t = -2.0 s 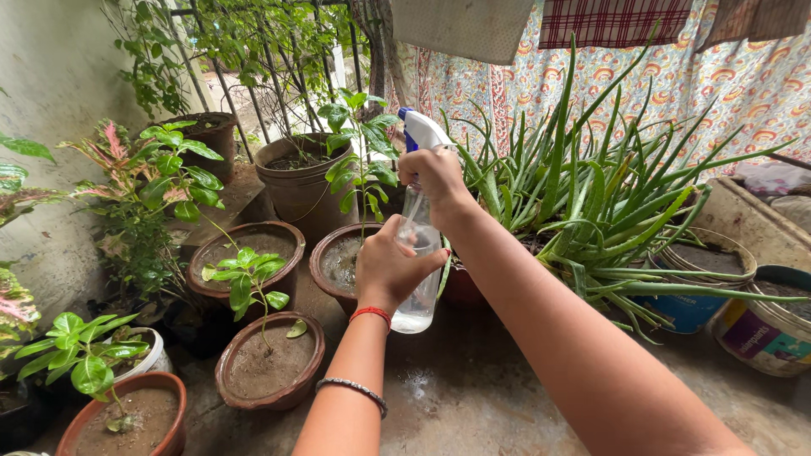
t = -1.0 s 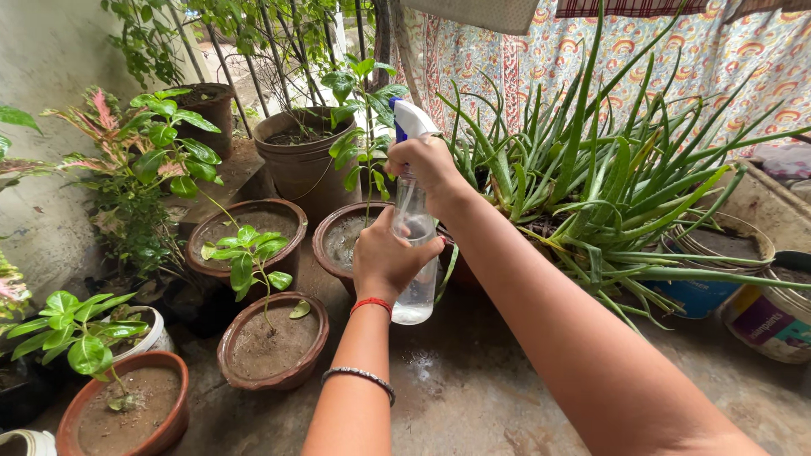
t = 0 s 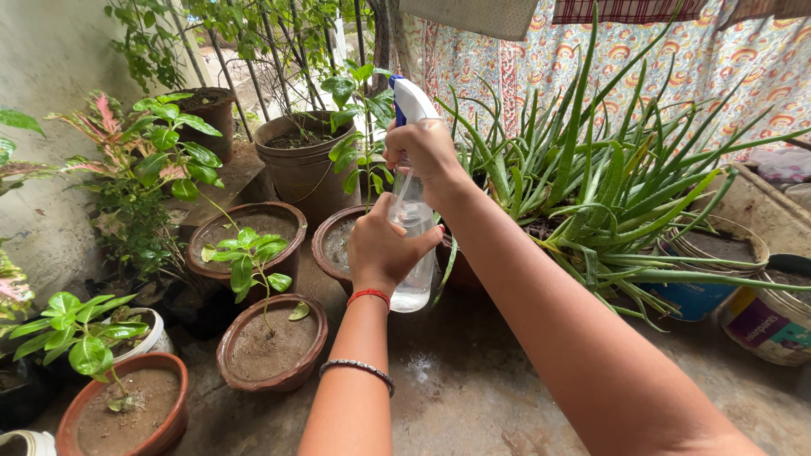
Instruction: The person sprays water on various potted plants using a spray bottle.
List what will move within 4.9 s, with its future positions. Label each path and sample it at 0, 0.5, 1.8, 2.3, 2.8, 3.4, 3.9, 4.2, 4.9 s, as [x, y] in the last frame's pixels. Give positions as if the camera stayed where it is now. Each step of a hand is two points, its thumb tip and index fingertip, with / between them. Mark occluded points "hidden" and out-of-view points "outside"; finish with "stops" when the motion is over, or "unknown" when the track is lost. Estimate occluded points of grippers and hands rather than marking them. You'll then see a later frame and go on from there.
clear spray bottle with white and blue trigger: [411, 203] [411, 190] [332, 268] [326, 323] [330, 323] [323, 308] [281, 258] [268, 249] [262, 245]
left hand: [441, 234]/[398, 204] [443, 226]/[399, 180] [354, 278]/[339, 262] [345, 321]/[337, 312] [348, 321]/[341, 317] [342, 307]/[327, 276] [309, 266]/[301, 255] [298, 260]/[284, 246] [292, 260]/[282, 238]
right hand: [392, 149]/[393, 138] [389, 134]/[390, 127] [299, 223]/[294, 218] [287, 280]/[290, 283] [291, 283]/[290, 286] [284, 265]/[287, 269] [239, 203]/[246, 206] [225, 195]/[217, 184] [226, 190]/[227, 189]

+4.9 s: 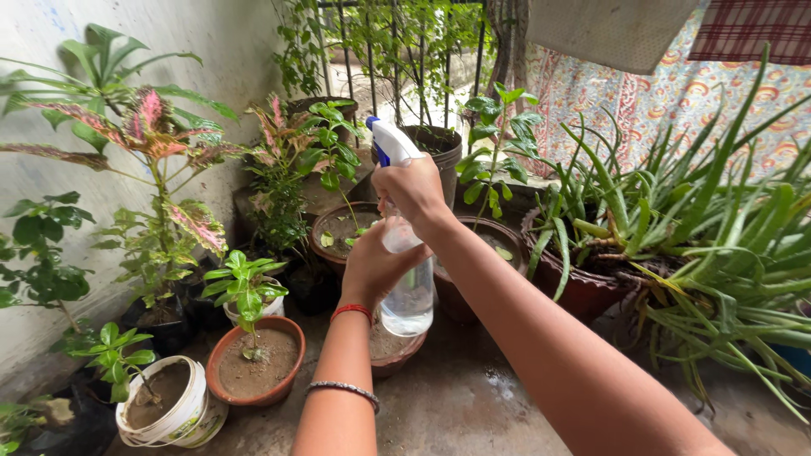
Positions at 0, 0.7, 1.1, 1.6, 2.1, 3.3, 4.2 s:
clear spray bottle with white and blue trigger: [400, 232] [381, 231] [353, 238] [335, 250] [335, 240] [351, 230] [374, 225]
left hand: [428, 249]/[416, 230] [413, 255]/[386, 231] [384, 263]/[358, 244] [364, 269]/[345, 247] [365, 265]/[344, 241] [384, 254]/[362, 231] [404, 248]/[385, 224]
right hand: [380, 180]/[380, 179] [363, 179]/[360, 172] [336, 191]/[340, 188] [310, 196]/[309, 197] [315, 193]/[310, 183] [333, 180]/[328, 167] [356, 168]/[350, 160]

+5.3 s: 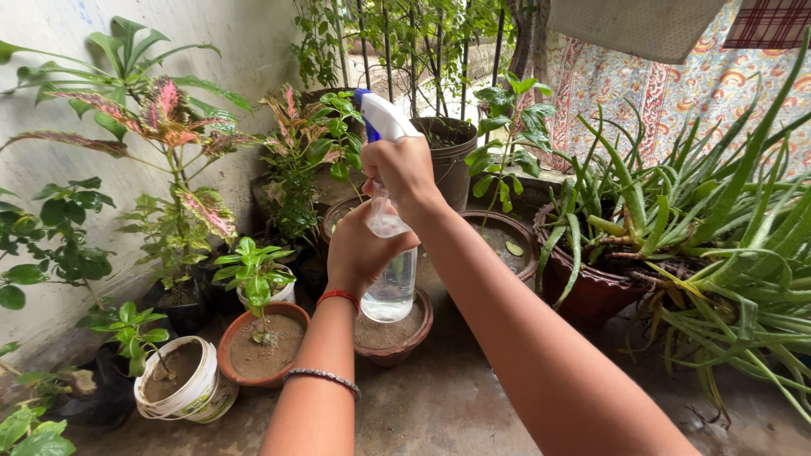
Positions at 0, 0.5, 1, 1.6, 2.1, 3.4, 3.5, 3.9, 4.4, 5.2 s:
clear spray bottle with white and blue trigger: [387, 213] [358, 222] [339, 245] [324, 263] [323, 268] [305, 235] [306, 231] [322, 222] [326, 221] [356, 225]
left hand: [417, 237]/[398, 217] [389, 245]/[371, 222] [371, 265]/[355, 241] [355, 273]/[345, 258] [353, 274]/[343, 264] [342, 249]/[326, 228] [345, 245]/[329, 227] [360, 234]/[341, 212] [362, 236]/[348, 214] [389, 233]/[375, 209]
right hand: [369, 160]/[366, 143] [333, 171]/[334, 170] [313, 195]/[311, 192] [297, 221]/[294, 220] [299, 225]/[299, 224] [268, 195]/[266, 193] [268, 189]/[266, 187] [285, 182]/[278, 178] [291, 178]/[284, 171] [331, 171]/[330, 167]

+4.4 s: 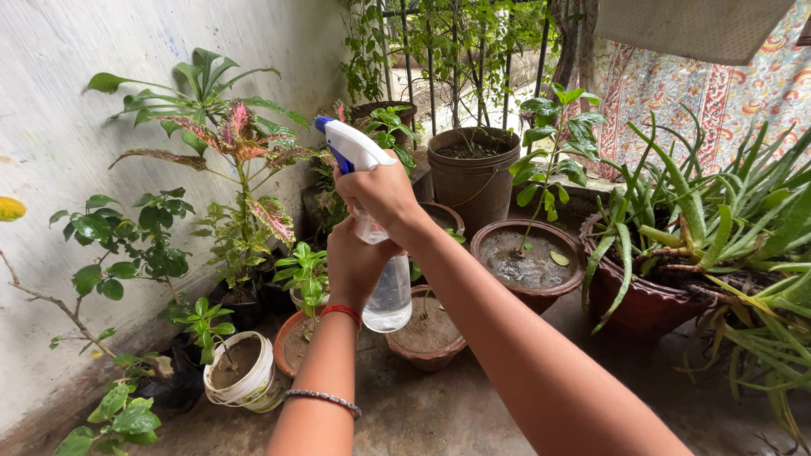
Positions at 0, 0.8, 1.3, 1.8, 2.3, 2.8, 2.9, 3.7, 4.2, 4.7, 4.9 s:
clear spray bottle with white and blue trigger: [373, 227] [400, 230] [421, 235] [382, 255] [374, 262] [380, 251] [381, 250] [380, 240] [379, 233] [382, 237] [386, 237]
left hand: [406, 241]/[393, 220] [431, 239]/[417, 216] [455, 256]/[431, 241] [408, 266]/[396, 257] [395, 273]/[392, 263] [404, 270]/[397, 255] [406, 268]/[397, 255] [401, 262]/[397, 244] [402, 253]/[400, 238] stops
right hand: [343, 187]/[337, 180] [378, 181]/[377, 177] [410, 180]/[413, 185] [352, 212]/[357, 200] [345, 215]/[356, 225] [363, 212]/[366, 215] [364, 211]/[366, 213] [358, 197]/[358, 188] [356, 190]/[358, 172] [363, 192]/[358, 175] [367, 192]/[368, 189]

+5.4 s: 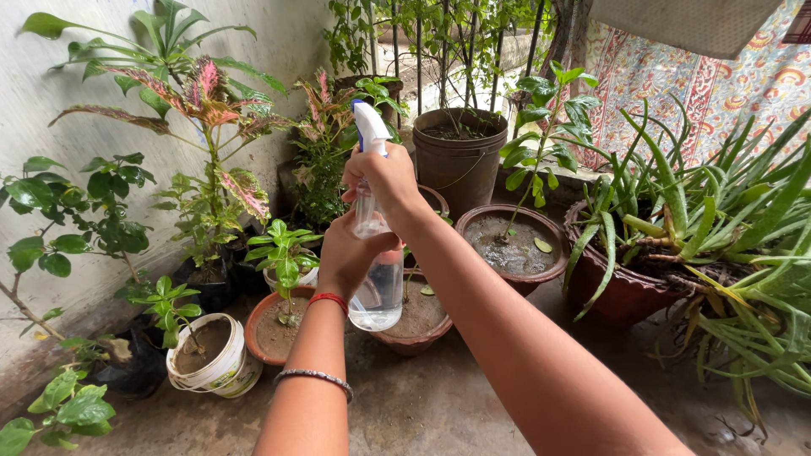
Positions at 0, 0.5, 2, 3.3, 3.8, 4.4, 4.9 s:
clear spray bottle with white and blue trigger: [371, 220] [372, 223] [419, 208] [456, 216] [430, 221] [408, 220] [401, 213]
left hand: [394, 241]/[392, 222] [395, 243]/[391, 224] [442, 229]/[436, 217] [480, 232]/[477, 223] [457, 234]/[445, 227] [437, 238]/[414, 226] [429, 235]/[416, 220]
right hand: [354, 165]/[352, 168] [355, 174]/[358, 177] [406, 157]/[404, 153] [440, 164]/[434, 152] [409, 168]/[406, 164] [392, 171]/[390, 165] [383, 160]/[384, 158]

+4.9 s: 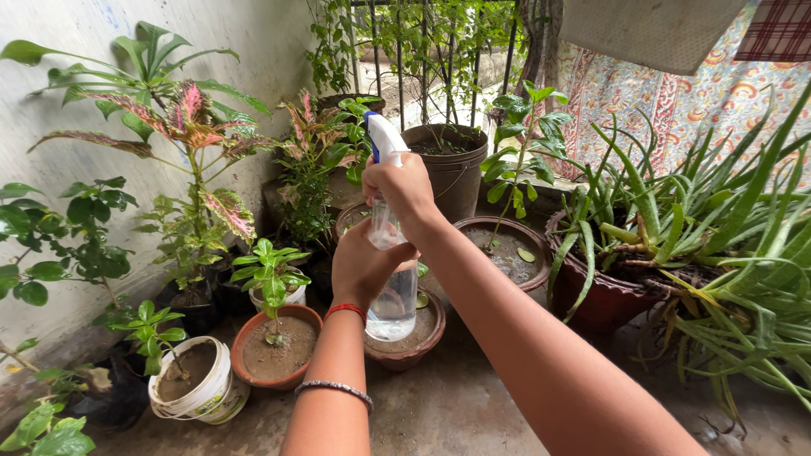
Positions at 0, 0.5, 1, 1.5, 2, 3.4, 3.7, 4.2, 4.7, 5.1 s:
clear spray bottle with white and blue trigger: [387, 229] [427, 219] [444, 224] [384, 241] [305, 256] [225, 137] [234, 131] [270, 137] [292, 147] [297, 150]
left hand: [415, 251]/[401, 235] [454, 241]/[433, 223] [468, 245]/[451, 230] [410, 256]/[396, 245] [335, 271]/[316, 257] [250, 134]/[246, 144] [257, 124]/[259, 135] [290, 126]/[293, 136] [309, 132]/[312, 141] [313, 135]/[316, 148]
right hand: [368, 179]/[369, 176] [415, 165]/[415, 160] [429, 174]/[424, 168] [361, 193]/[359, 180] [274, 211]/[274, 195] [181, 69]/[183, 71] [191, 64]/[195, 68] [236, 73]/[239, 78] [259, 82]/[265, 89] [264, 89]/[269, 95]

